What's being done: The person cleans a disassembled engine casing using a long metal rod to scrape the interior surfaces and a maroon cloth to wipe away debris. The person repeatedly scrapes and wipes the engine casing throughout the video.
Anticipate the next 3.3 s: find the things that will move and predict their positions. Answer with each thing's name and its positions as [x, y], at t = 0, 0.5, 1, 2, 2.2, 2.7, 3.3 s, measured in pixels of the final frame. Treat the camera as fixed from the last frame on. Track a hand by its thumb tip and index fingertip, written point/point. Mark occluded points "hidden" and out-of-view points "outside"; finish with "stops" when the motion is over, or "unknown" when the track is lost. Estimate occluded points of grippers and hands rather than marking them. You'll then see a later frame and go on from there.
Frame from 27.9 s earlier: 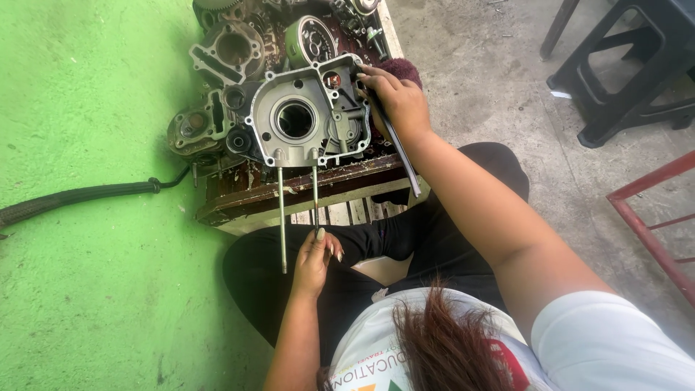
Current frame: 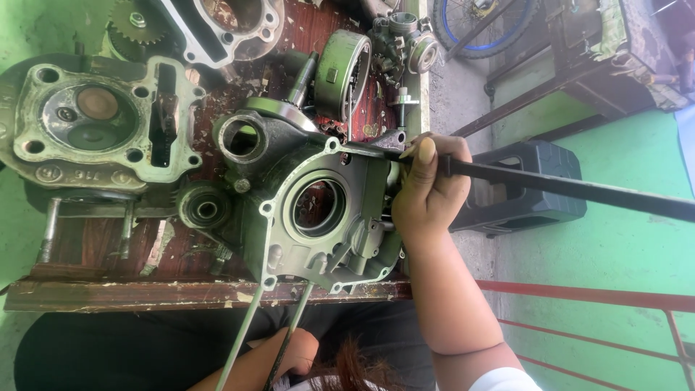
long dark metal rod: [521, 179] [526, 179] [560, 199] [504, 183] [486, 152] hidden hidden
maroon cloth: hidden hidden [407, 180] [407, 180] [407, 180] [407, 180] [480, 214]
right hand: [427, 147]/[414, 156] [423, 150]/[411, 157] [479, 169]/[460, 175] [433, 183]/[435, 175] [425, 190]/[444, 173] [427, 125]/[433, 110] [520, 200]/[520, 188]

